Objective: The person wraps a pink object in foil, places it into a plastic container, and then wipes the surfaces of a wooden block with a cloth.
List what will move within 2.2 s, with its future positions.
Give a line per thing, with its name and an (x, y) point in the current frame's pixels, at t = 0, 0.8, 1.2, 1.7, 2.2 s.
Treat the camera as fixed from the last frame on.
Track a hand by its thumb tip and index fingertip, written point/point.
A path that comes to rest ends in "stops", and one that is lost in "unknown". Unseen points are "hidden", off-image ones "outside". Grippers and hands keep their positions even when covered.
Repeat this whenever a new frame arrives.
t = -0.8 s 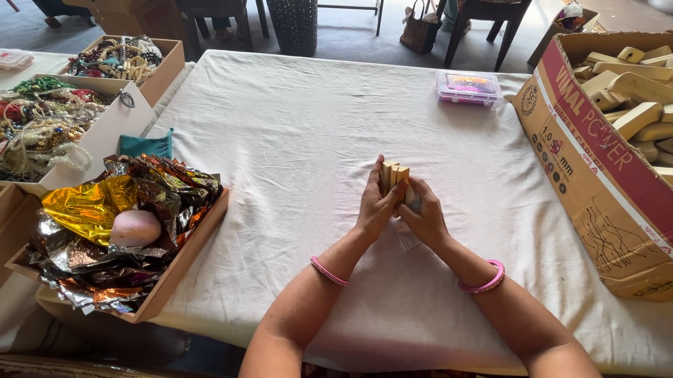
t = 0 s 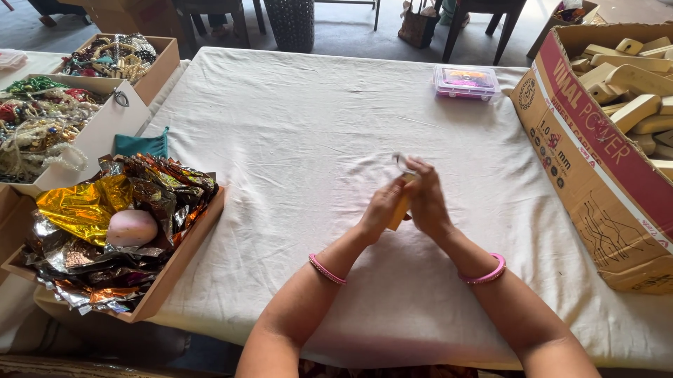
stack of wooden blocks: (401, 203) (380, 179) (400, 207) (397, 210) (400, 197)
small white cloth: (403, 164) (401, 183) (410, 157) (410, 149) (391, 200)
left hand: (398, 178)/(410, 177) (386, 184)/(372, 152) (395, 175)/(409, 168) (397, 180)/(409, 172) (389, 180)/(400, 184)
right hand: (413, 183)/(407, 167) (398, 191)/(397, 182) (405, 198)/(416, 154) (411, 185)/(408, 163) (414, 185)/(409, 180)

